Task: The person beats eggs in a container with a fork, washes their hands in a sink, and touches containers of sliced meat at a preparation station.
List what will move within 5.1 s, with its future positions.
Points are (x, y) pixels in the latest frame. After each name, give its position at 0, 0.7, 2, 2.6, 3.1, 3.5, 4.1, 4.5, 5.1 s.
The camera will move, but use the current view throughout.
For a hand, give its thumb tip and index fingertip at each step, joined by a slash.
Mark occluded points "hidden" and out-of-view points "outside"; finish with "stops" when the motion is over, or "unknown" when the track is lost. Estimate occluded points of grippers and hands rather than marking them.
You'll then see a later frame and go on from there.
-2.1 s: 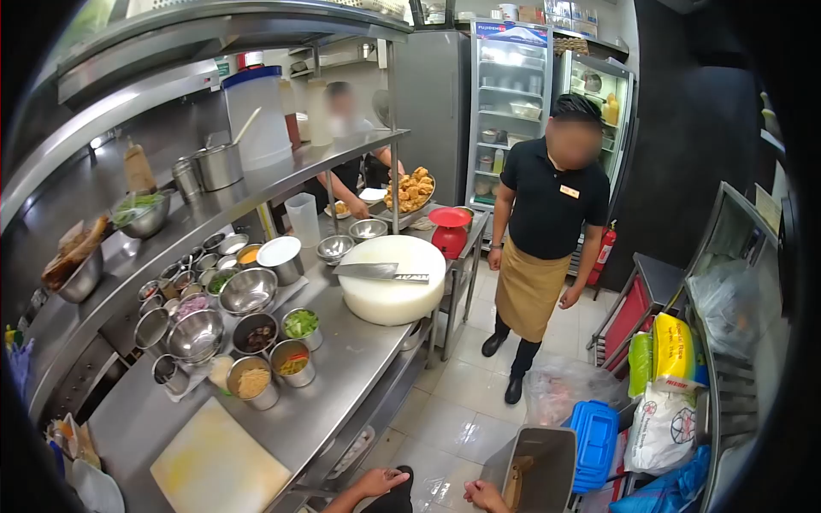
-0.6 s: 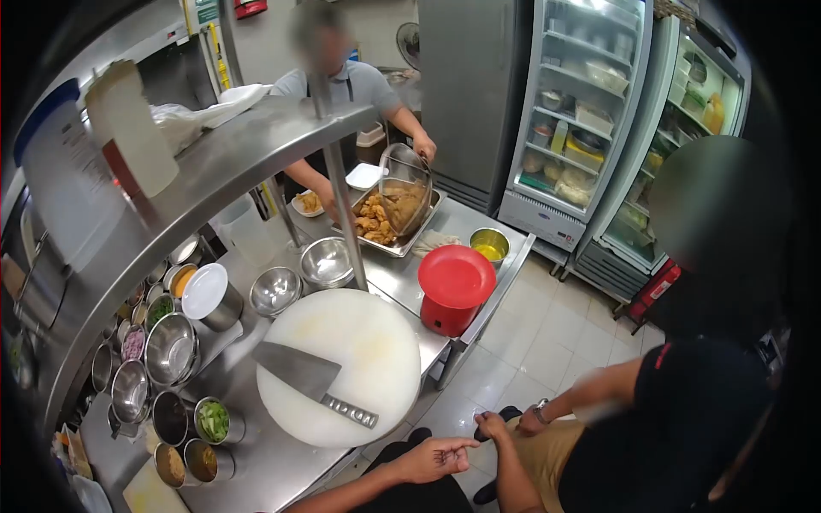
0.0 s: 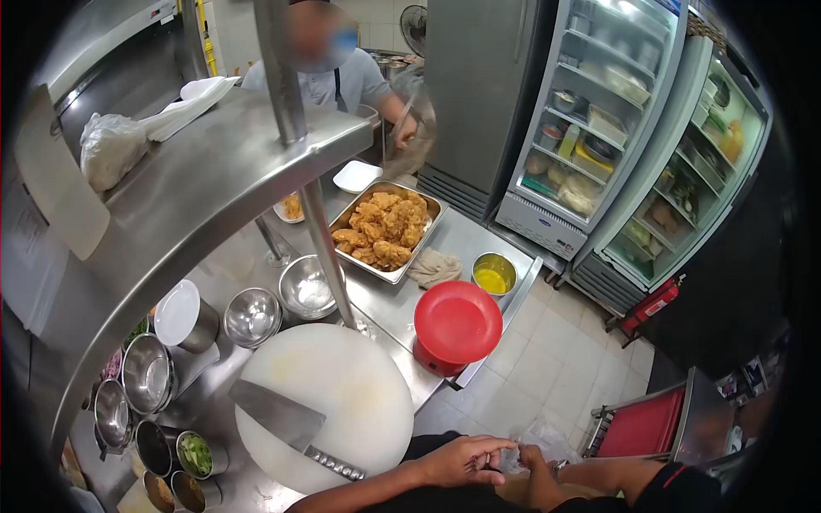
metal fork: (494, 458) (613, 333) hidden (457, 132) (387, 108) (324, 104) (286, 77) (261, 76) (254, 83)
left hand: (499, 482)/(517, 442) (629, 337)/(622, 331) unknown
right hand: (521, 439)/(520, 451) (582, 376)/(568, 387) unknown

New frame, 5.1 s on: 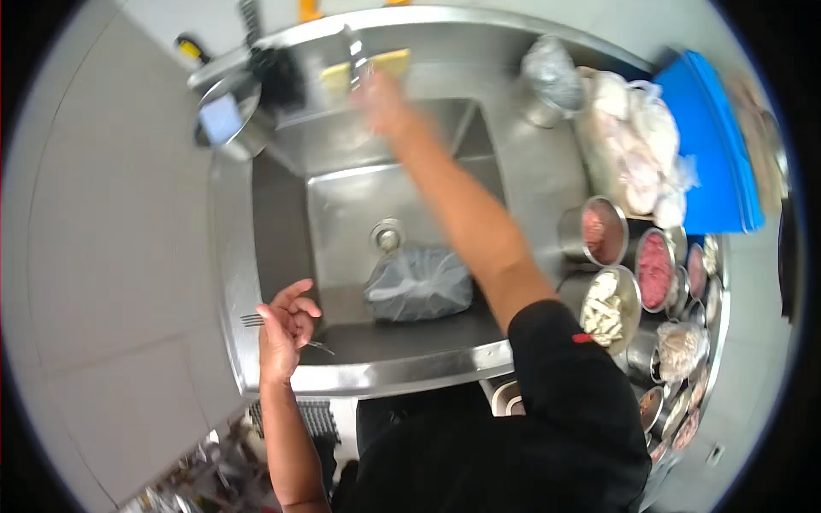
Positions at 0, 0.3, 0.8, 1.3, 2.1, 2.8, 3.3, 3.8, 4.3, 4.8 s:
metal fork: (290, 332) (343, 203) hidden hidden (364, 170) (389, 167) (389, 137) (396, 150) (404, 166) (491, 270)
left hand: (252, 307)/(309, 287) (308, 142)/(346, 157) (379, 120)/(384, 124) (381, 112)/(389, 116) (363, 124)/(385, 120) (385, 100)/(405, 107) (387, 100)/(396, 100) (366, 107)/(362, 98) (373, 85)/(360, 66) (423, 150)/(429, 126)
right hand: (362, 76)/(356, 79) (367, 118)/(364, 119) (397, 164)/(394, 155) (382, 141)/(382, 129) (382, 140)/(382, 134) (384, 111)/(380, 106) (388, 135)/(389, 131) (368, 124)/(370, 119) (400, 154)/(399, 162) (531, 231)/(517, 232)

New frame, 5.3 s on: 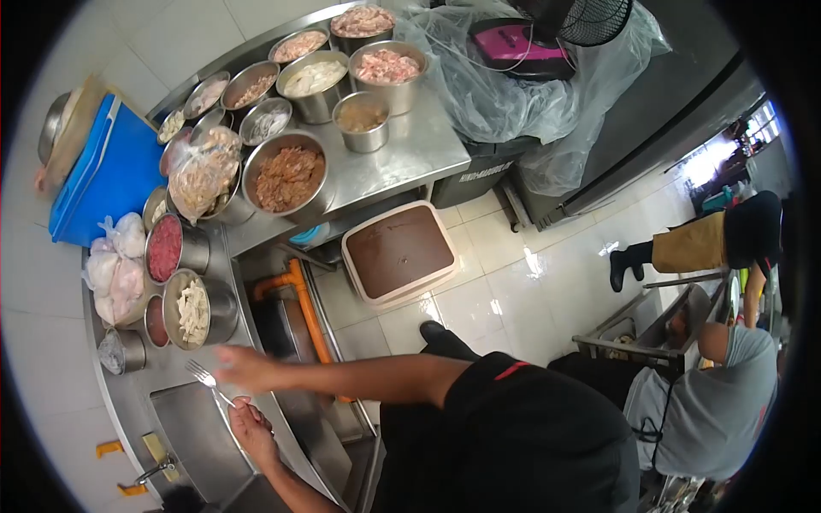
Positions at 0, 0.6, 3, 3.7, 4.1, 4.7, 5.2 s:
metal fork: (228, 399) (300, 356) hidden hidden (380, 319) (363, 329) (339, 325)
left hand: (237, 404)/(248, 405) (311, 360)/(320, 369) (356, 304)/(361, 311) (370, 333)/(386, 337) (381, 318)/(388, 324) (366, 327)/(373, 328) (349, 318)/(357, 318)
right hand: (221, 373)/(224, 362) (537, 339)/(539, 347) (642, 152)/(644, 153) (556, 186)/(557, 188) (574, 198)/(576, 200) (425, 23)/(414, 23) (401, 38)/(394, 37)

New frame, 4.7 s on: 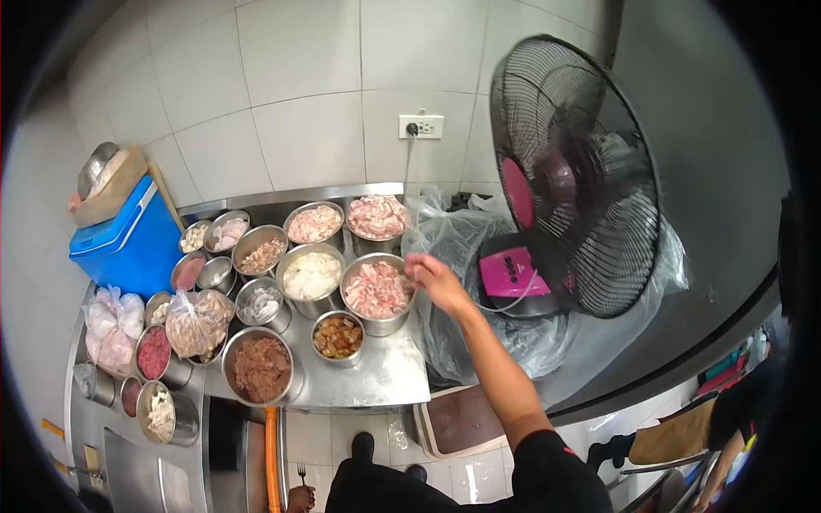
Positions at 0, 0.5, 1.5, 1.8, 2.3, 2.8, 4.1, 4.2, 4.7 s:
metal fork: (303, 486) (284, 474) (273, 443) (270, 453) (263, 462) (199, 508) (99, 482) (114, 485) (121, 472)
left hand: (306, 486)/(312, 488) (294, 472)/(301, 475) (279, 446)/(288, 447) (276, 459)/(284, 460) (269, 463)/(271, 466) outside (94, 482)/(99, 477) (91, 472)/(87, 474) (119, 480)/(103, 469)
right hand: (415, 267)/(407, 260) (412, 241)/(408, 235) (401, 239)/(398, 241) (394, 231)/(393, 234) (307, 429)/(311, 421) (252, 499)/(256, 497) (99, 483)/(104, 485) (116, 486)/(120, 487) (121, 478)/(128, 478)

